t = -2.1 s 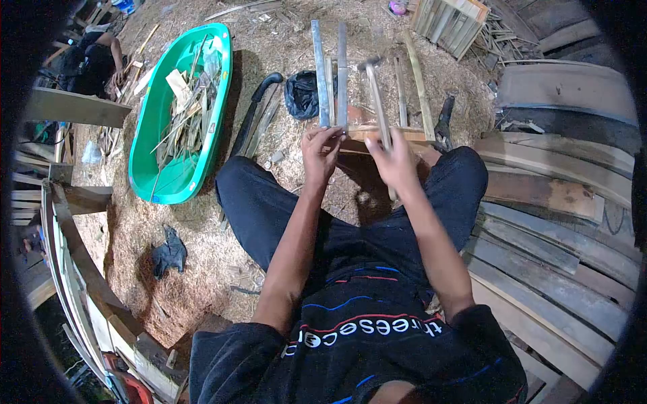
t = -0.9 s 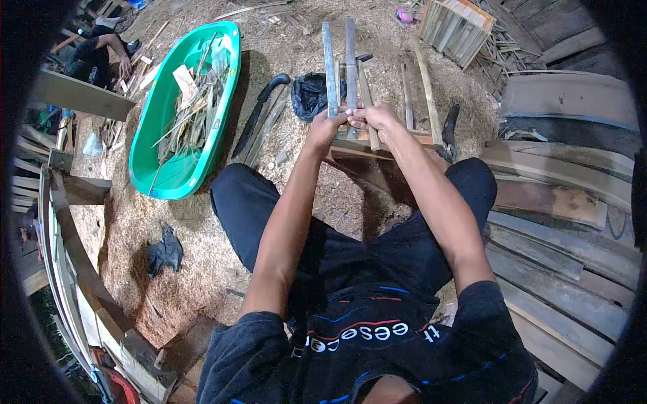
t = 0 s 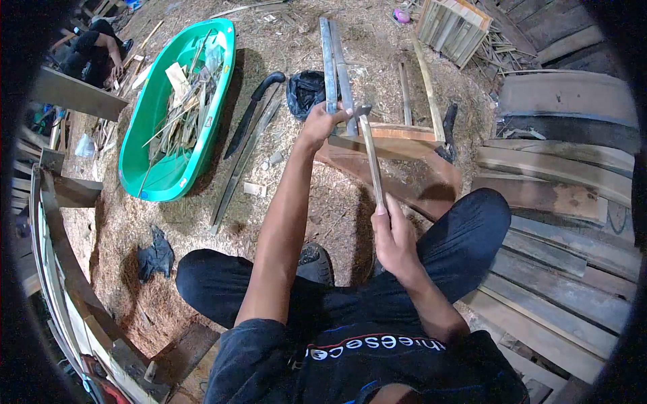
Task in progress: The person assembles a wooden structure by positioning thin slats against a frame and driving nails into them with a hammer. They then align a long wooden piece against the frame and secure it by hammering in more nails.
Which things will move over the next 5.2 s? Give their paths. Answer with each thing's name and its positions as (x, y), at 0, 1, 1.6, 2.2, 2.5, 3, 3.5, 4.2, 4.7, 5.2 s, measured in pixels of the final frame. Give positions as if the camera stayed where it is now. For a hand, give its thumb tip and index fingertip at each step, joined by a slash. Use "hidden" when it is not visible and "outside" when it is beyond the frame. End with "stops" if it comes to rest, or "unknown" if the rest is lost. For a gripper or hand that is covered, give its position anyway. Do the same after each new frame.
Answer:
wooden-handled hammer: (372, 162) (375, 163) (383, 158) (397, 82) (364, 77) (370, 72) (389, 142) (380, 171) (377, 165) (379, 161)
thin grey wooden slat: (343, 77) (345, 77) (345, 76) (348, 54) (355, 66) (348, 65) (342, 75) (344, 72) stops
right hand: (380, 208)/(376, 198) (387, 211)/(385, 199) (387, 214)/(386, 201) (396, 115)/(402, 118) (360, 104)/(375, 100) (355, 108)/(370, 100) (378, 187)/(380, 190) (386, 214)/(384, 217) (382, 206)/(382, 208) (385, 206)/(384, 207)

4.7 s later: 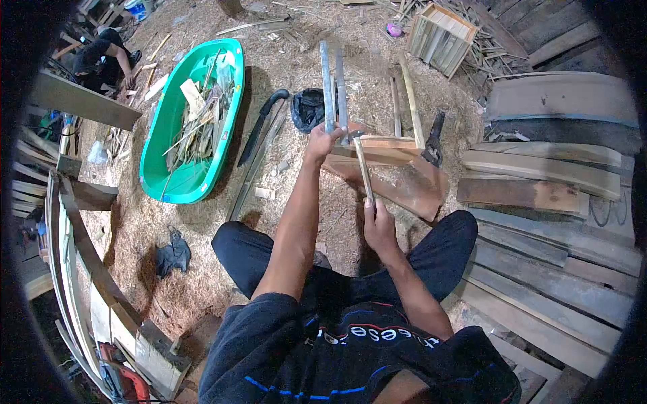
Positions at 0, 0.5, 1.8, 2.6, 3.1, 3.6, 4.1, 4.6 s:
wooden-handled hammer: (364, 172) (365, 169) (361, 171) (368, 173) (384, 159) (375, 162) (370, 162) (371, 159)
right hand: (368, 203)/(369, 205) (370, 203)/(370, 204) (368, 203)/(370, 203) (380, 201)/(383, 204) (402, 167)/(415, 163) (397, 176)/(403, 178) (385, 191)/(386, 188) (385, 191)/(385, 187)

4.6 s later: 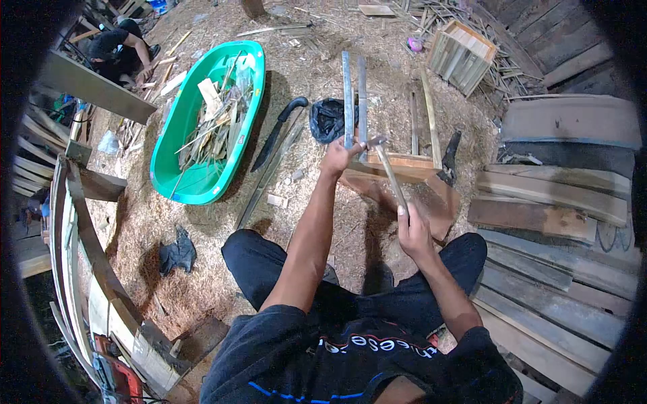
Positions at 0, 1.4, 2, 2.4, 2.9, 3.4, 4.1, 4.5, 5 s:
wooden-handled hammer: (391, 177) (391, 180) (386, 183) (393, 180) (397, 176) (394, 177) (386, 181) (396, 177) (406, 158)
right hand: (402, 210)/(402, 206) (398, 214)/(402, 203) (395, 217)/(398, 205) (397, 217)/(401, 202) (401, 214)/(404, 200) (400, 212)/(404, 198) (399, 213)/(401, 205) (400, 212)/(403, 199) (397, 188)/(400, 192)

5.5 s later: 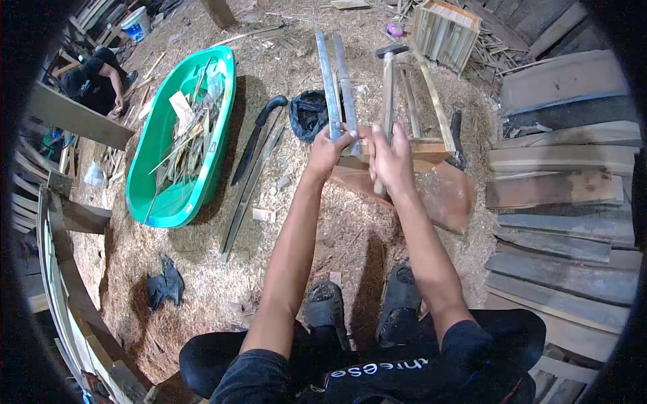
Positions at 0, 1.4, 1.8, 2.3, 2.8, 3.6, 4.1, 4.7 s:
wooden-handled hammer: (387, 109) (339, 158) (340, 155) (338, 155) (338, 149) stops
thin grey wooden slat: (347, 91) (317, 77) stops
left hand: (356, 132)/(351, 127) (324, 115)/(324, 110) (324, 113)/(323, 109) stops
right hand: (376, 128)/(373, 132) (347, 197)/(341, 188) (348, 197)/(341, 192) (348, 196)/(345, 195) (350, 197)/(346, 198) (350, 195)/(350, 189) (350, 195)/(349, 194) (354, 192)/(353, 193)

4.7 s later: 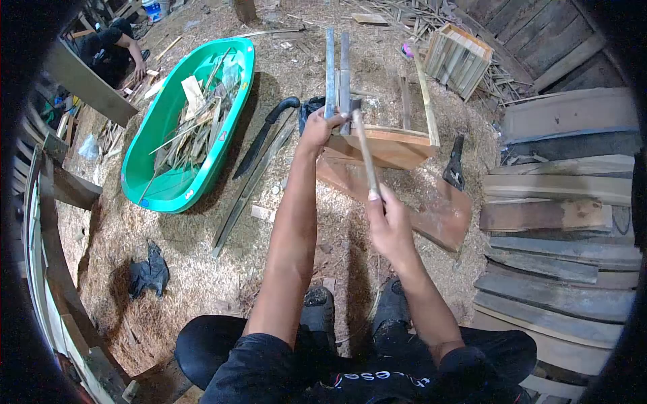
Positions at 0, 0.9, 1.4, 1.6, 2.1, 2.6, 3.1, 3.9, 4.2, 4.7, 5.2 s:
wooden-handled hammer: (366, 155) (367, 145) (374, 139) (362, 154) (363, 156) (376, 170) (384, 157) (375, 143) (368, 150) (382, 140) (376, 146)
right hand: (373, 195)/(370, 196) (366, 203)/(365, 193) (374, 201)/(371, 198) (368, 203)/(368, 189) (372, 200)/(368, 196) (390, 189)/(370, 188) (392, 184)/(379, 182) (385, 192)/(382, 181) (382, 195)/(380, 186) (390, 190)/(386, 180) (384, 196)/(380, 187)

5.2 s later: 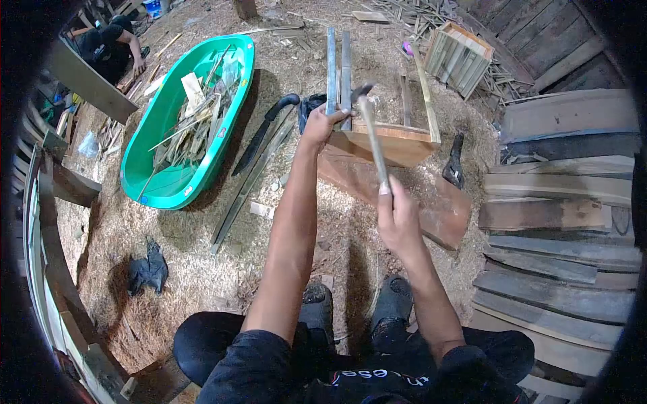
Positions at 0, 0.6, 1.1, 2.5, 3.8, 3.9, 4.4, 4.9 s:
wooden-handled hammer: (375, 143) (369, 153) (375, 150) (384, 143) (389, 137) (371, 157) (369, 152) (377, 147)

